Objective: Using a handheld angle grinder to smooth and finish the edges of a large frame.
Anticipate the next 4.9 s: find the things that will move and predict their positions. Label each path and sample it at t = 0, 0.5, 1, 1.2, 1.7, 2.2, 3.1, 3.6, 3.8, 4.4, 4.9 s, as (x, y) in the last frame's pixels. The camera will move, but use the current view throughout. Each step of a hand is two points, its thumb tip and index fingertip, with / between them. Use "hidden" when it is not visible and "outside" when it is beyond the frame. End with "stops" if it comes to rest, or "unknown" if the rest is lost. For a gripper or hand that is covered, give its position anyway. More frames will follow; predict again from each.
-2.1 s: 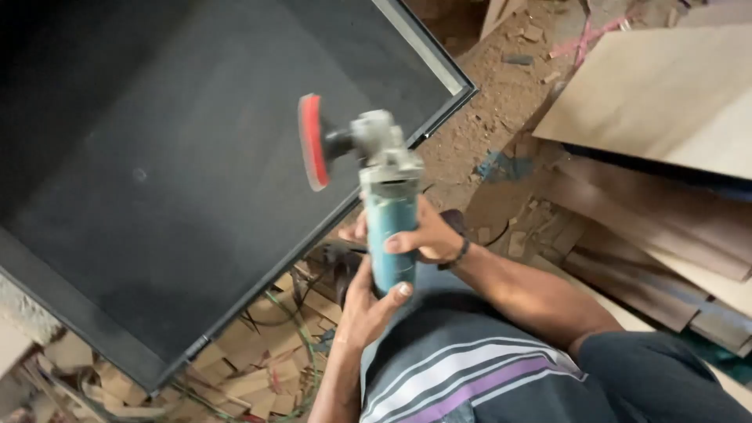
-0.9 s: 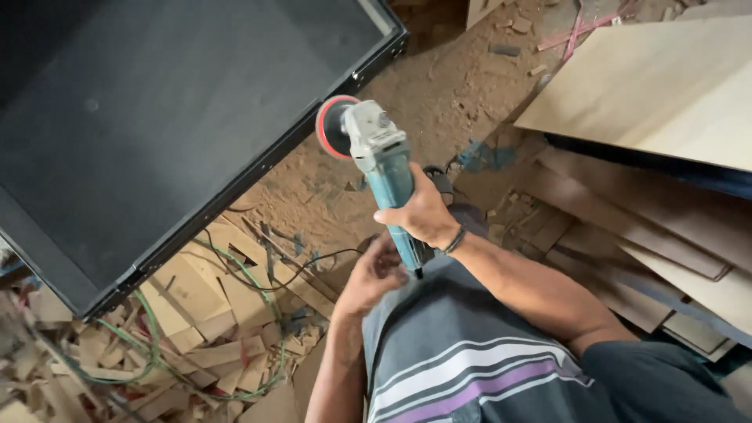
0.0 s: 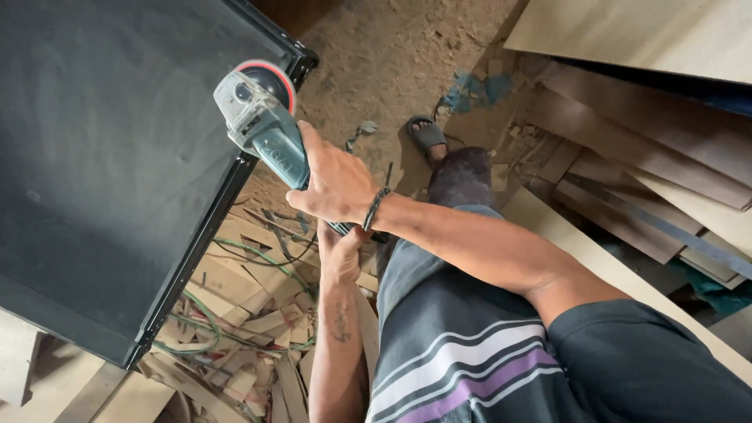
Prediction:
teal angle grinder with red sanding disc: (274, 139) (272, 135) (267, 143) (263, 149) (255, 164) (237, 180) (244, 171) (242, 171) (243, 171) (240, 171) (241, 177)
left hand: (376, 222)/(345, 187) (370, 225)/(348, 197) (370, 222)/(342, 189) (366, 224)/(336, 193) (360, 235)/(330, 204) (348, 245)/(319, 217) (349, 241)/(322, 212) (348, 243)/(322, 216) stops
right hand: (290, 200)/(300, 123) (286, 190)/(299, 118) (282, 196)/(291, 124) (280, 202)/(287, 131) (274, 215)/(277, 147) (261, 231)/(259, 163) (264, 221)/(267, 152) (264, 222)/(263, 154) (263, 222)/(264, 155) (263, 222)/(262, 157) (263, 229)/(262, 162)

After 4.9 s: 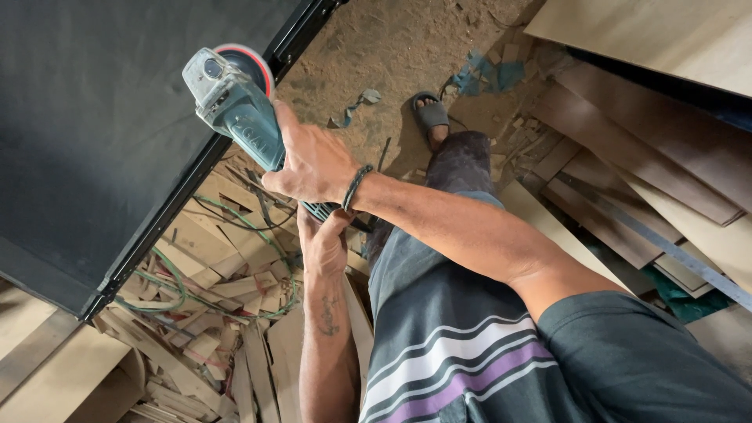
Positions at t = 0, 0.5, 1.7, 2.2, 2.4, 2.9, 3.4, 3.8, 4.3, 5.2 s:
teal angle grinder with red sanding disc: (248, 121) (235, 131) (239, 131) (233, 140) (233, 135) (238, 136) (233, 143) (237, 132) (235, 136) (234, 137)
left hand: (353, 212)/(324, 181) (349, 219)/(321, 187) (347, 217)/(318, 179) (343, 224)/(314, 191) (343, 220)/(315, 185) stops
right hand: (271, 182)/(274, 107) (264, 190)/(262, 118) (267, 189)/(268, 118) (267, 194)/(263, 124) (267, 190)/(263, 119) (267, 194)/(266, 121) (266, 198)/(260, 123) (268, 188)/(265, 116) (268, 193)/(263, 119) (266, 196)/(260, 125)

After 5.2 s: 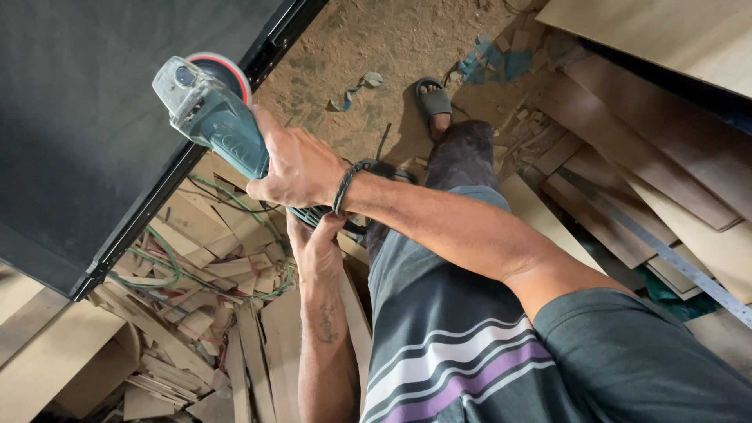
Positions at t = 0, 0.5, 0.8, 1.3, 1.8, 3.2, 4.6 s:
teal angle grinder with red sanding disc: (224, 126) (226, 122) (225, 126) (212, 135) (217, 135) (188, 171) (210, 182)
left hand: (343, 212)/(312, 183) (346, 207)/(312, 177) (348, 209)/(311, 179) (339, 217)/(304, 183) (336, 224)/(308, 195) (309, 241)/(280, 212) (308, 247)/(282, 210)
right hand: (256, 191)/(252, 115) (259, 187)/(254, 111) (259, 188)/(253, 114) (252, 198)/(243, 119) (250, 196)/(245, 117) (218, 229)/(210, 156) (216, 231)/(218, 160)

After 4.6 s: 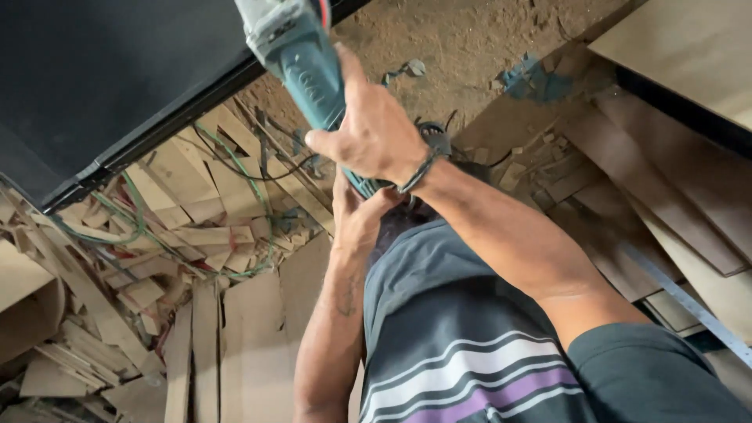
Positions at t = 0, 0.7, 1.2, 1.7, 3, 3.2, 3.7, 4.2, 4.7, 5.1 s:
teal angle grinder with red sanding disc: (311, 78) (358, 43) (361, 36) (353, 39) (287, 88) (273, 97) (241, 117) (212, 136) (187, 153) (166, 171)
left hand: (400, 185)/(374, 139) (438, 159)/(403, 104) (441, 154)/(414, 114) (435, 154)/(406, 109) (378, 186)/(351, 144) (367, 191)/(338, 150) (338, 205)/(314, 166) (310, 217)/(283, 175) (284, 228)/(263, 194) (263, 238)/(238, 199)
right hand: (306, 137)/(324, 57) (351, 99)/(375, 14) (355, 95)/(374, 17) (348, 99)/(367, 18) (289, 142)/(301, 64) (277, 150)/(290, 71) (247, 167)/(259, 90) (218, 186)/(224, 114) (196, 198)/(201, 126) (172, 213)/(176, 143)

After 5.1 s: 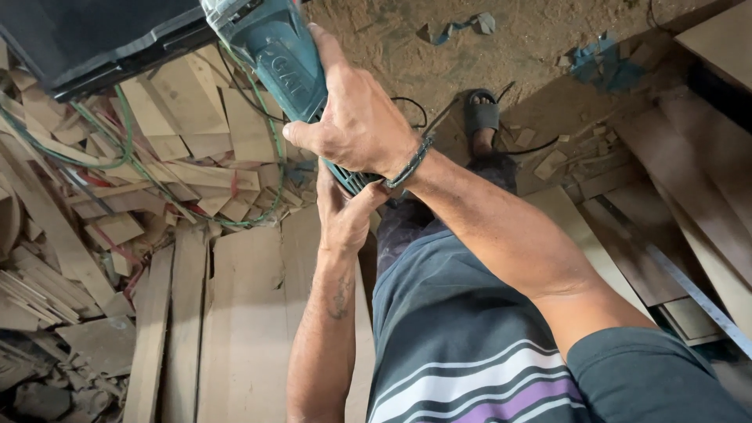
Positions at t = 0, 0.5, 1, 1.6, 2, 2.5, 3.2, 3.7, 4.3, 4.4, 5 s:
teal angle grinder with red sanding disc: (284, 66) (229, 93) (179, 119) (208, 164) (587, 138) outside (733, 52) outside outside outside outside
left hand: (387, 181)/(353, 126) (339, 195)/(309, 147) (294, 204)/(261, 160) (337, 259)/(307, 213) (345, 38)/outside outside (508, 139)/(499, 94) (613, 125)/(556, 39) (644, 105)/(575, 13) (642, 103)/(563, 16) (645, 105)/(572, 15)
right hand: (286, 126)/(303, 29) (240, 150)/(245, 57) (191, 172)/(196, 81) (229, 242)/(219, 139) (537, 206)/(584, 147) (696, 208)/outside (655, 132)/(745, 48) (558, 29)/outside (601, 2)/outside (606, 3)/outside (588, 7)/outside

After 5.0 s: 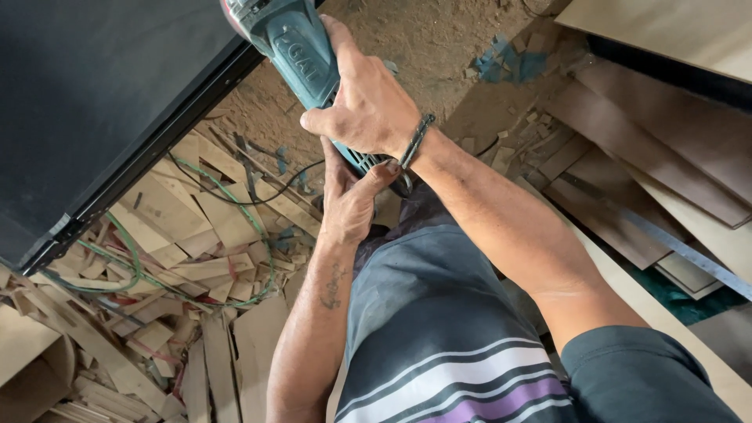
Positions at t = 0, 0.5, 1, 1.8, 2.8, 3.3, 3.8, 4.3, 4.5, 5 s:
teal angle grinder with red sanding disc: (301, 56) (276, 77) (256, 98) (211, 142) (147, 201) (119, 230) (96, 256) (74, 284) (71, 296) (316, 229)
left hand: (390, 161)/(332, 107) (368, 174)/(309, 121) (350, 191)/(298, 137) (302, 221)/(260, 171) (247, 262)/(211, 220) (203, 291)/(174, 240) (191, 306)/(152, 263) (167, 326)/(130, 288) (165, 342)/(124, 302) (182, 191)/(103, 183)
right hand: (308, 116)/(320, 24) (285, 137)/(293, 45) (265, 156)/(273, 67) (224, 195)/(225, 107) (166, 248)/(158, 172) (139, 270)/(135, 194) (113, 298)/(104, 227) (93, 324)/(83, 255) (95, 334)/(81, 261) (317, 285)/(324, 223)

